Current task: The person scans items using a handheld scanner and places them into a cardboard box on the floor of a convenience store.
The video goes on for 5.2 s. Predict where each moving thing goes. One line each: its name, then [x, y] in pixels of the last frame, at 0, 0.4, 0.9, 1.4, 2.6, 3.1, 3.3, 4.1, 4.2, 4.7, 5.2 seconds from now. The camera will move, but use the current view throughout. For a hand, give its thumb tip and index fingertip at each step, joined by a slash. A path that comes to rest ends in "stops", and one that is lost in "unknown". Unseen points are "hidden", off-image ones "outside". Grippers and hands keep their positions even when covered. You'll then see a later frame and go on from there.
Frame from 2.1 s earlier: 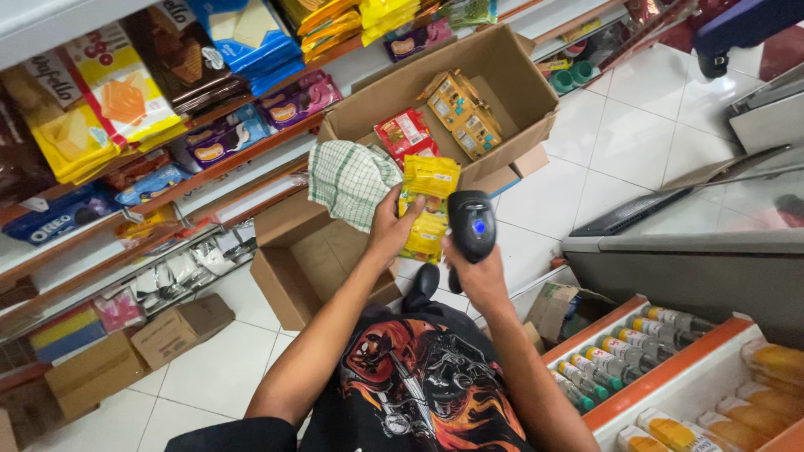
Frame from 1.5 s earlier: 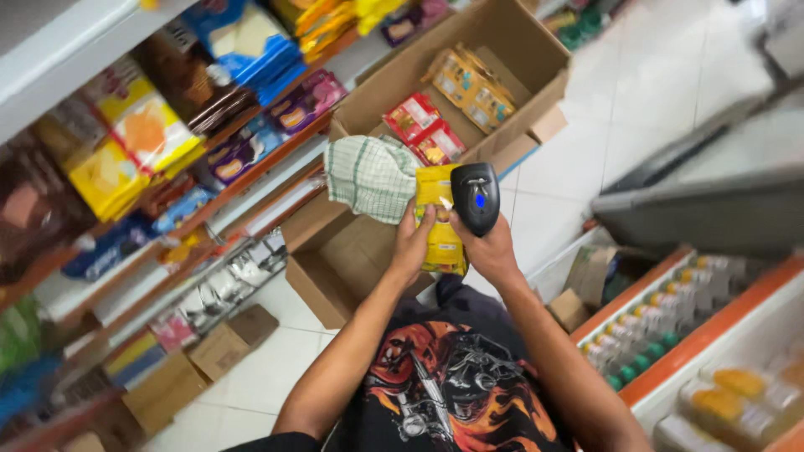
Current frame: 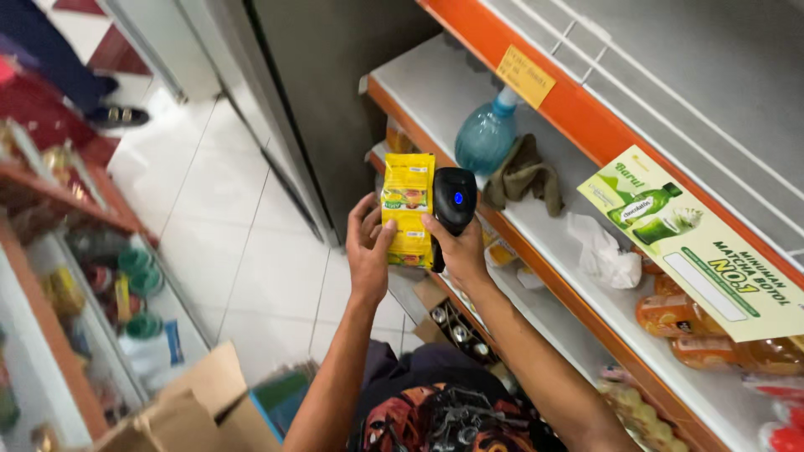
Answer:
black handheld barcode scanner: [454, 201] [440, 158] [444, 136] [432, 124] [545, 267] outside outside hidden outside hidden hidden
yellow sachet bundle: [408, 210] [378, 124] [387, 86] [376, 54] outside stops
blue spray bottle: [486, 136] [486, 136] [486, 136] [486, 136] [492, 177] [584, 192] outside outside outside hidden outside
olive-brown rag: [524, 177] [524, 177] [524, 177] [524, 177] [531, 217] [741, 222] outside outside outside stops
left hand: [391, 224]/[373, 197] [382, 143]/[379, 123] [381, 93]/[379, 81] [386, 109]/[370, 89] [485, 218]/[476, 147] [546, 279]/[541, 121] [755, 283]/[729, 33] outside outside unknown
right hand: [426, 220]/[432, 203] [413, 168]/[423, 159] [421, 132]/[421, 131] [405, 127]/[407, 120] [509, 277]/[520, 271] [745, 419]/outside unknown

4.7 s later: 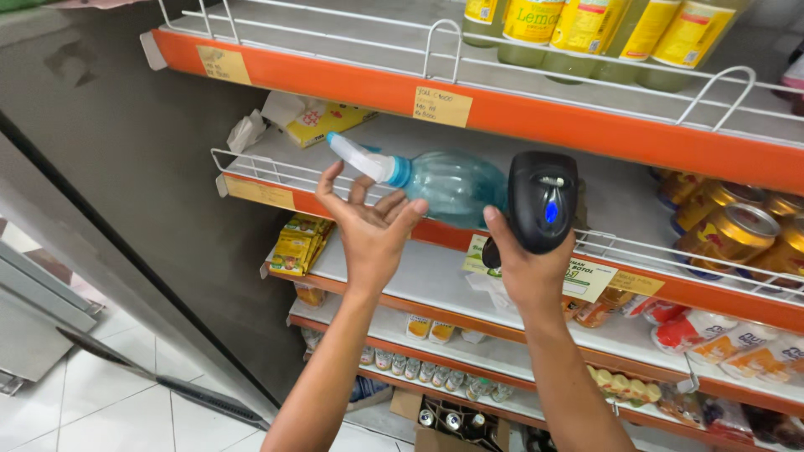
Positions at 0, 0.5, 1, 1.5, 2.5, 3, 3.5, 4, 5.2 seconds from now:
black handheld barcode scanner: [541, 201] [484, 200] [460, 217] [405, 294] outside outside outside outside outside
blue spray bottle: [450, 187] [436, 174] [431, 180] [431, 180] hidden hidden hidden hidden hidden
left hand: [418, 204]/[345, 165] [432, 201]/[361, 161] [390, 186]/[380, 188] [349, 253]/[350, 242] outside outside outside outside outside
right hand: [488, 216]/[505, 204] [463, 221]/[495, 173] [451, 240]/[462, 204] [385, 302]/[401, 257] outside outside outside outside outside

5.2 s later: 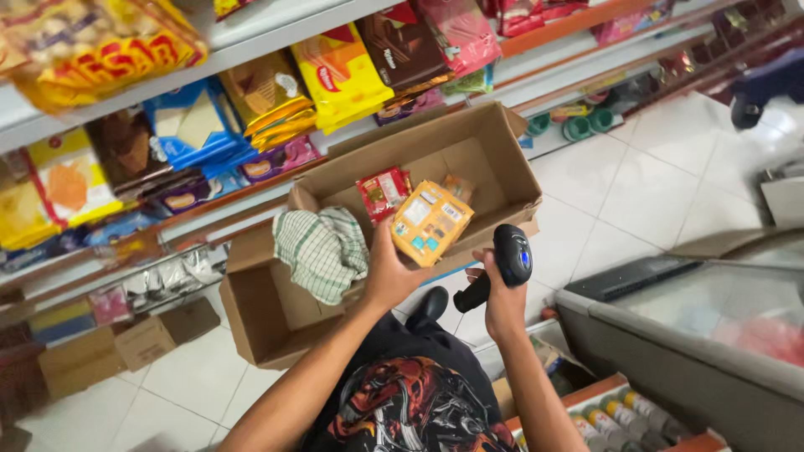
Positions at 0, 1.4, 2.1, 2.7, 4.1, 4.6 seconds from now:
black handheld barcode scanner: [510, 256] [471, 253] [481, 231] [460, 252] [473, 251] [452, 277]
orange sachet strip: [432, 221] [421, 235] [434, 225] [412, 226] [420, 231] [396, 238]
left hand: [433, 266]/[398, 213] [457, 184]/[419, 150] [410, 244]/[420, 244] [408, 248]/[416, 243] [408, 285]/[417, 272] [395, 255]/[399, 237]
right hand: [487, 258]/[488, 250] [433, 264]/[444, 252] [456, 240]/[465, 220] [429, 263]/[438, 257] [442, 260]/[452, 249] [424, 290]/[431, 292]

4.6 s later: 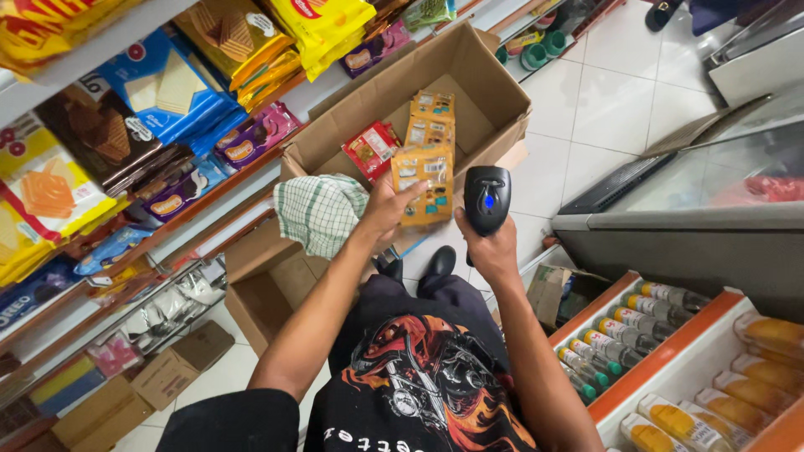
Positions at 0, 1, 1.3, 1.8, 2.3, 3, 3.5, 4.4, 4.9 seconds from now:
black handheld barcode scanner: [486, 200] [494, 207] [498, 198] [508, 184] [506, 188] [485, 196] [457, 207] [475, 191] [496, 195]
orange sachet strip: [426, 163] [427, 161] [445, 153] [453, 163] [450, 170] [432, 147] [431, 142] [448, 151] [439, 135]
left hand: [425, 184]/[428, 166] [406, 159]/[423, 161] [437, 189]/[448, 183] [436, 214]/[413, 183] [438, 196]/[447, 169] [430, 148]/[434, 137] [430, 149]/[430, 135] [447, 191]/[436, 148] [435, 156]/[422, 126]
right hand: [458, 215]/[465, 217] [468, 213]/[465, 211] [486, 198]/[464, 190] [464, 195]/[475, 180] [473, 198]/[483, 179] [459, 215]/[460, 215] [436, 229]/[441, 236] [450, 214]/[452, 214] [469, 213]/[471, 206]

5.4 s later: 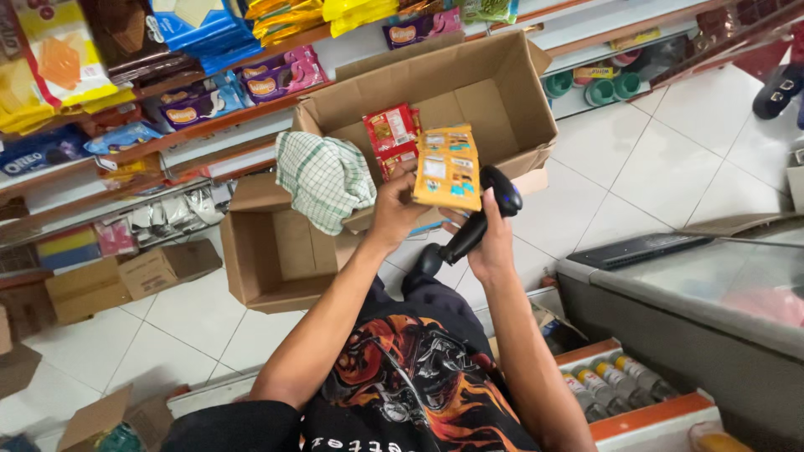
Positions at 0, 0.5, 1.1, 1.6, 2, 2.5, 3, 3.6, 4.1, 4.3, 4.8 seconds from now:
black handheld barcode scanner: [498, 195] [529, 176] [489, 201] [457, 229] [457, 231] [473, 220] [498, 217] [482, 219] [495, 215] [508, 223] [524, 224]
orange sachet strip: [447, 168] [459, 181] [434, 185] [429, 176] [431, 177] [434, 198] [435, 203] [434, 198] [449, 190] [463, 174] [458, 221]
left hand: [436, 204]/[434, 188] [402, 179]/[413, 168] [436, 192]/[439, 179] [429, 193]/[430, 177] [430, 196]/[431, 180] [427, 227]/[431, 208] [428, 227]/[432, 210] [427, 183]/[428, 169] [443, 180]/[440, 163] [447, 201]/[446, 175] [436, 276]/[441, 249]
right hand: [491, 193]/[474, 184] [481, 198]/[500, 185] [462, 212]/[473, 206] [433, 245]/[437, 251] [432, 247]/[435, 251] [446, 234]/[446, 234] [465, 224]/[472, 222] [449, 234]/[456, 225] [462, 226]/[470, 223] [493, 220]/[489, 220] [483, 244]/[499, 232]

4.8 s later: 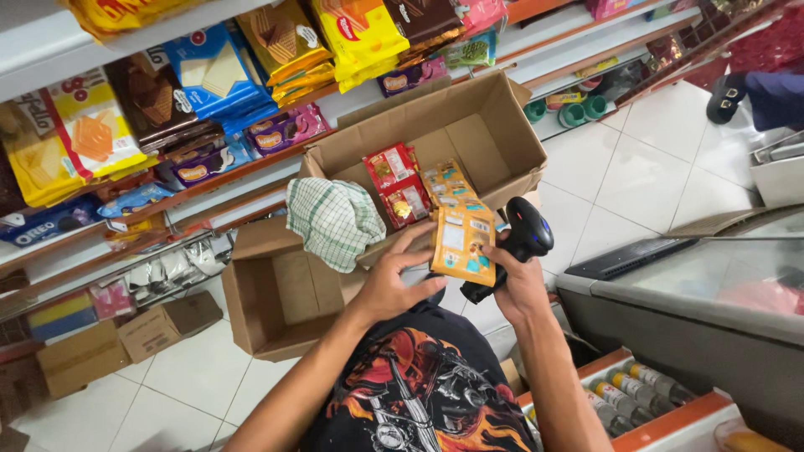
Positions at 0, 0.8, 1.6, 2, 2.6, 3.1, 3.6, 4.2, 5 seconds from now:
black handheld barcode scanner: [526, 230] [510, 207] [494, 205] [459, 236] [451, 246] [459, 241] [465, 226] [493, 228] [517, 212]
orange sachet strip: [461, 230] [445, 212] [429, 179] [431, 181] [429, 182] [435, 183] [439, 179] [441, 192] [458, 207]
left hand: [440, 285]/[444, 258] [446, 219]/[445, 197] [424, 176]/[423, 157] [424, 178]/[424, 162] [422, 179]/[422, 164] [427, 184]/[426, 170] [431, 192]/[427, 171] [435, 190]/[434, 171] [453, 270]/[447, 225]
right hand: [487, 251]/[502, 239] [473, 219]/[480, 200] [464, 215]/[466, 210] [436, 251]/[440, 257] [429, 260]/[435, 271] [435, 255]/[440, 259] [438, 242]/[442, 249] [468, 234]/[468, 234] [483, 227]/[484, 216]

